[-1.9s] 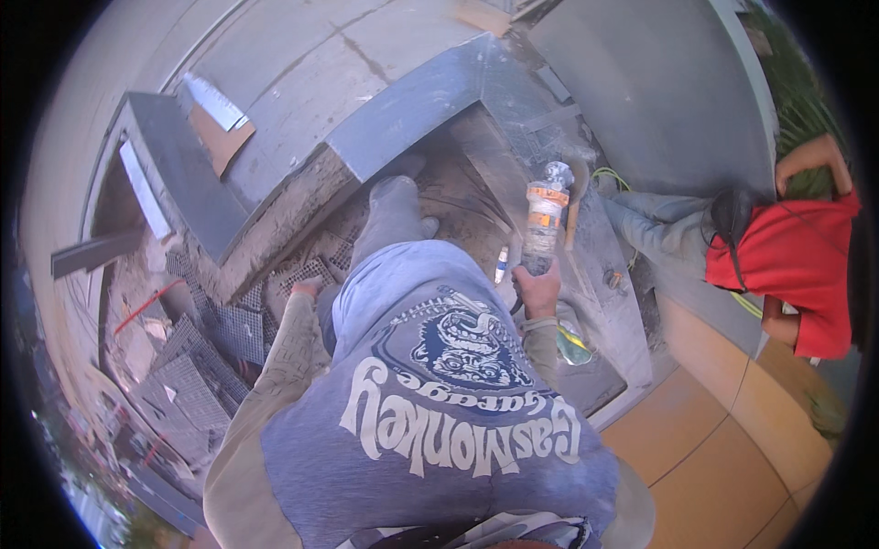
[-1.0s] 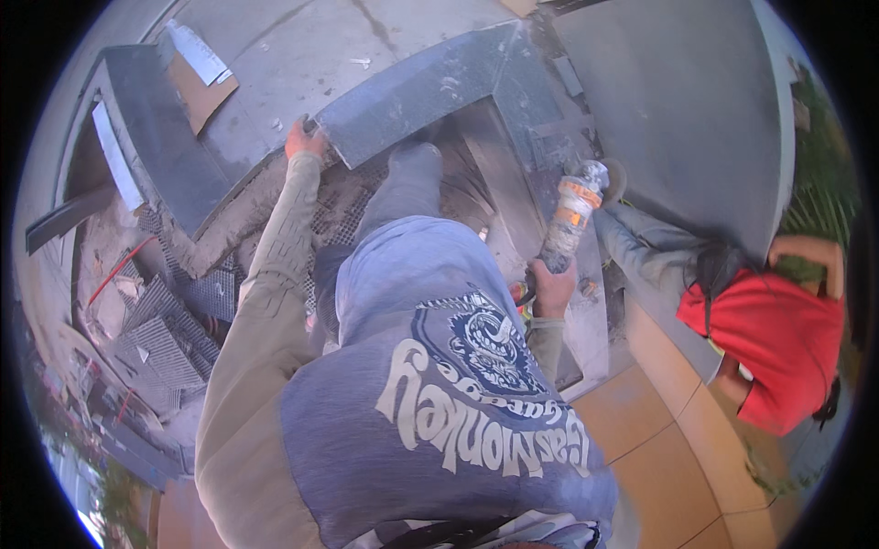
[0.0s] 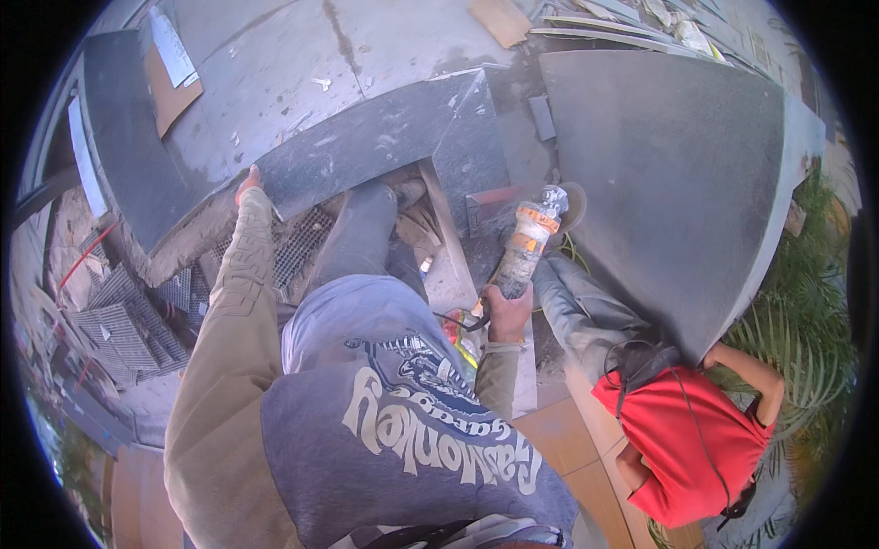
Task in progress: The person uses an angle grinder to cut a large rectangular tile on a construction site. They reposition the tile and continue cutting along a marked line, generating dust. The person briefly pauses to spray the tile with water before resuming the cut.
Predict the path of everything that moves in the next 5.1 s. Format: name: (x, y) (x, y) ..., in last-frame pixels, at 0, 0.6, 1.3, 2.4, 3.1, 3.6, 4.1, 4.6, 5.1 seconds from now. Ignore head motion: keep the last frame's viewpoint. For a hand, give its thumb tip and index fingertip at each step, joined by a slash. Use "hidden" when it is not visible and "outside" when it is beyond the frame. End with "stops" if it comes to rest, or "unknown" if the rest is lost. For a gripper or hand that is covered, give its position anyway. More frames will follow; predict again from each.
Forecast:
orange and grey angle grinder: (532, 239) (532, 220) (529, 221) (512, 221) (507, 205) (496, 215) (485, 199) (489, 184) (488, 206)
left hand: (256, 162)/(255, 183) (377, 88)/(378, 75) (475, 87)/(470, 64) (419, 123)/(429, 77) (420, 132)/(432, 78) (423, 134)/(434, 78) (431, 136)/(438, 81) (437, 119)/(441, 80) (427, 104)/(440, 76)
right hand: (491, 285)/(508, 277) (494, 267)/(509, 256) (491, 260)/(507, 252) (470, 255)/(486, 248) (459, 235)/(476, 232) (447, 245)/(468, 240) (437, 229)/(457, 226) (445, 216)/(464, 213) (440, 232)/(459, 228)

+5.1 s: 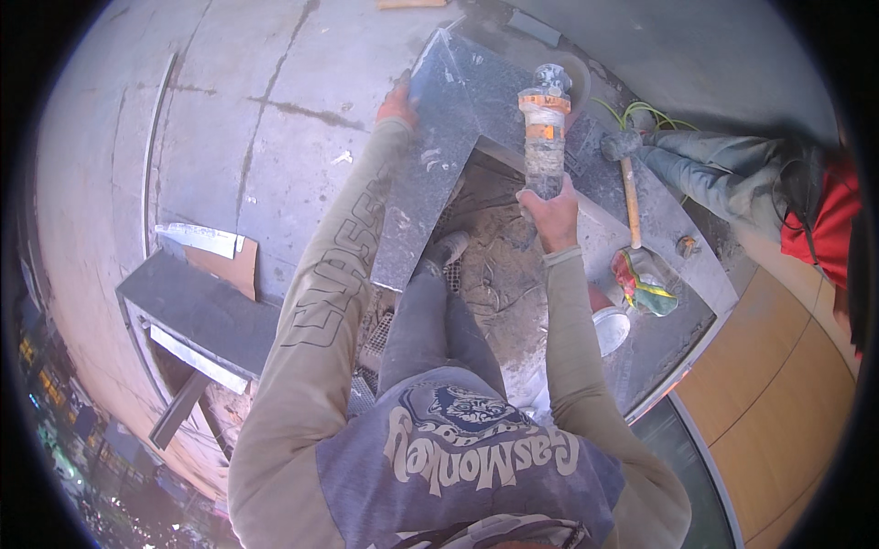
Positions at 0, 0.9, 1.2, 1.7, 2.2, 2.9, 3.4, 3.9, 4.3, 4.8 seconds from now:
orange and grey angle grinder: (545, 130) (536, 152) (535, 144) (530, 124) (428, 63) stops
left hand: (418, 99)/(404, 70) (400, 109)/(397, 79) (425, 112)/(404, 83) (436, 126)/(395, 77) (427, 123)/(391, 78) stops
right hand: (524, 190)/(541, 174) (511, 210)/(527, 195) (515, 200)/(531, 184) (510, 177)/(527, 163) (432, 120)/(456, 99) stops

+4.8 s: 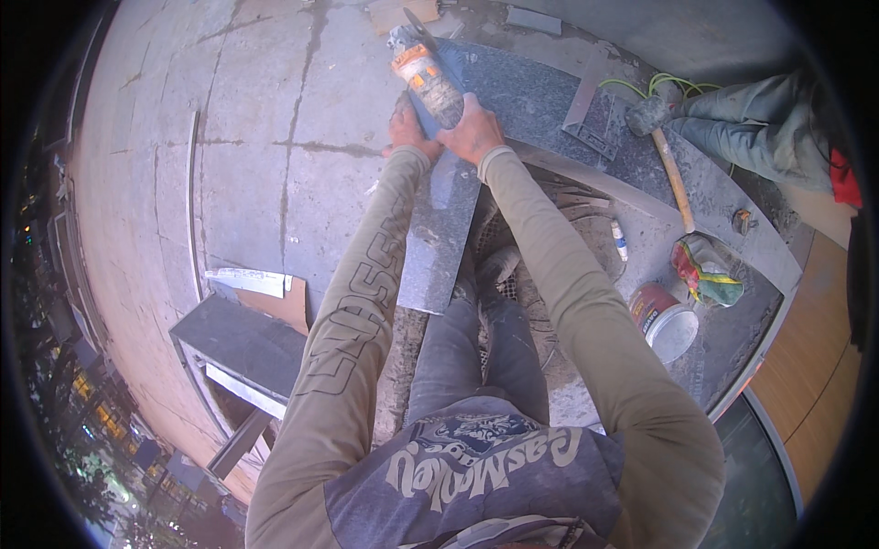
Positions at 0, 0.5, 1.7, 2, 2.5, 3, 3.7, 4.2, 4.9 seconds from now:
orange and grey angle grinder: (424, 77) (424, 79) (430, 83) (432, 83) (430, 84) stops
right hand: (442, 133)/(466, 107) (442, 133)/(465, 106) (446, 140)/(469, 111) (446, 141)/(468, 113) (448, 141)/(470, 116) (450, 146)/(473, 119) (449, 144)/(472, 117) (456, 151)/(478, 124) (454, 149)/(476, 125)

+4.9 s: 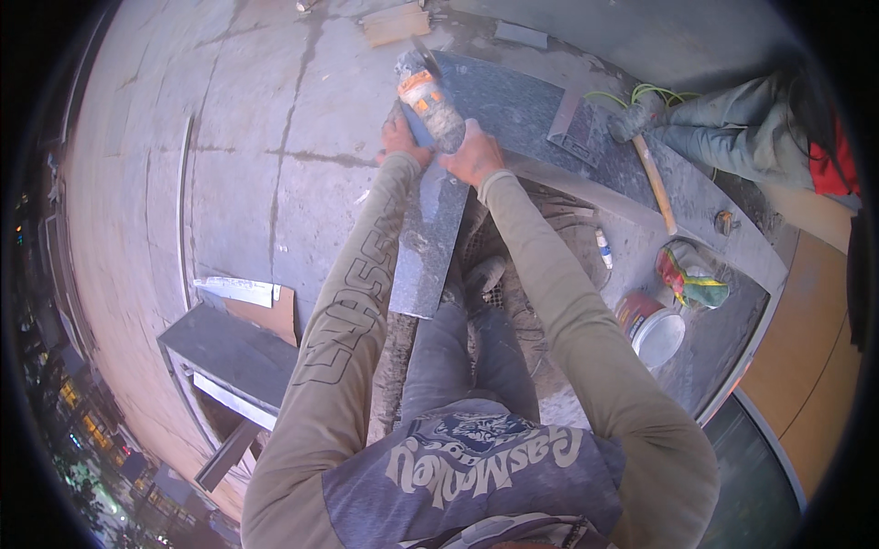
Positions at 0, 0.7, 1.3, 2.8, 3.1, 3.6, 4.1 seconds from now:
orange and grey angle grinder: (427, 100) (429, 102) (434, 107) (432, 107) (433, 106) (441, 118) (440, 112)
right hand: (445, 157)/(467, 134) (447, 159)/(468, 135) (452, 166)/(474, 140) (451, 165)/(473, 138) (450, 164)/(472, 140) (458, 176)/(479, 152) (456, 170)/(476, 143)

